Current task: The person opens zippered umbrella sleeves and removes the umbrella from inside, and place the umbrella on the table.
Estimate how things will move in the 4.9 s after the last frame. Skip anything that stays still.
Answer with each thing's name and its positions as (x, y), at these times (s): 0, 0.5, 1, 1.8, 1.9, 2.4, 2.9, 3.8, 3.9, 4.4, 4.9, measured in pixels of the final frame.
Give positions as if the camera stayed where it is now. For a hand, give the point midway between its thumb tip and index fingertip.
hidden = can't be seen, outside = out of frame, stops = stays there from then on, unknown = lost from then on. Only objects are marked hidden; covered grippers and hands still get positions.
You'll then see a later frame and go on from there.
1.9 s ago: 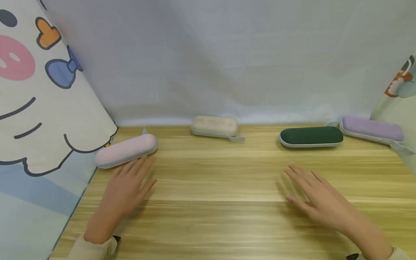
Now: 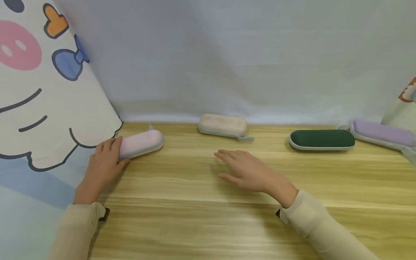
pink zippered umbrella case: (134, 146) (134, 147) (136, 149) (157, 163) (161, 165) (191, 175) (214, 182) (241, 190) stops
left hand: (127, 147) (125, 149) (127, 154) (143, 165) (147, 167) (172, 172) (192, 179) (220, 187) (221, 187) stops
right hand: (214, 162) (205, 160) (203, 159) (198, 161) (198, 161) (212, 170) (232, 179) (254, 185) (255, 185) (255, 186) (255, 173)

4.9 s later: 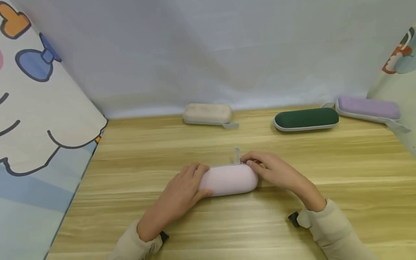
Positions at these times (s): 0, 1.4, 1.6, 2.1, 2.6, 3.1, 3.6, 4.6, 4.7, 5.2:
left hand: (209, 177) (209, 179) (209, 179) (209, 179) (209, 179) (209, 179) (209, 178) (207, 174) (207, 173) (203, 170)
right hand: (240, 160) (241, 162) (240, 161) (240, 161) (240, 161) (241, 162) (247, 164) stops

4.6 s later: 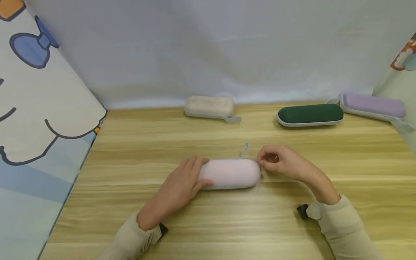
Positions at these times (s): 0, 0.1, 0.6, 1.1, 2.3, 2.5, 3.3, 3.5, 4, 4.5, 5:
pink zippered umbrella case: (227, 174) (227, 174) (222, 169) (223, 168) (223, 167) (222, 165) (222, 165) (222, 164) (223, 161) stops
right hand: (253, 162) (253, 162) (251, 160) (250, 159) (252, 166) (253, 167) (249, 171) (247, 172) (242, 173) (239, 173) (236, 174)

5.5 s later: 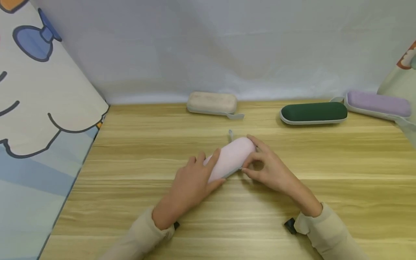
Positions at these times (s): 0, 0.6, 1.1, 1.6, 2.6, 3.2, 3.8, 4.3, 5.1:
pink zippered umbrella case: (229, 160) (229, 163) (229, 168) (230, 175) stops
left hand: (219, 163) (220, 166) (224, 172) (228, 181) (233, 199) (236, 197) stops
right hand: (240, 169) (242, 168) (243, 167) (245, 165) (244, 165) (243, 167) (243, 170) (246, 175) (249, 185)

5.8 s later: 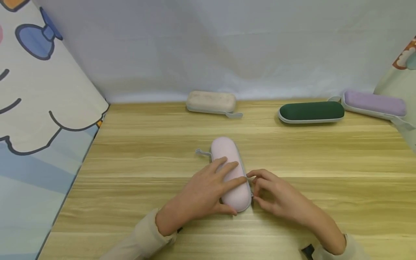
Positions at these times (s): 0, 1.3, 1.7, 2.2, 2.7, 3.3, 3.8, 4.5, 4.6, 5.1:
left hand: (237, 193) (238, 191) (235, 175) (234, 171) (232, 165) (223, 163) stops
right hand: (250, 195) (245, 210) (246, 209) (249, 206) (259, 194) (264, 181) (264, 177) (265, 180) stops

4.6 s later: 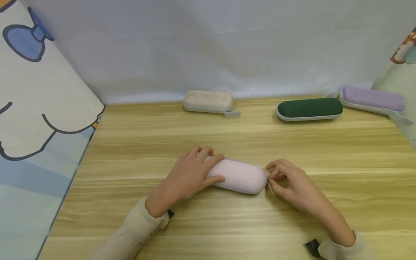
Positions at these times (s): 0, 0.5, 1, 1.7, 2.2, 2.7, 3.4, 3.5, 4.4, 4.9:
pink zippered umbrella case: (234, 176) (235, 176) (235, 177) (234, 175) (235, 177) (235, 176) (235, 173) (235, 172) (236, 168) (238, 166)
right hand: (264, 179) (266, 180) (267, 181) (263, 173) (260, 172) (262, 176) (262, 185) (262, 185) (262, 179) (258, 180)

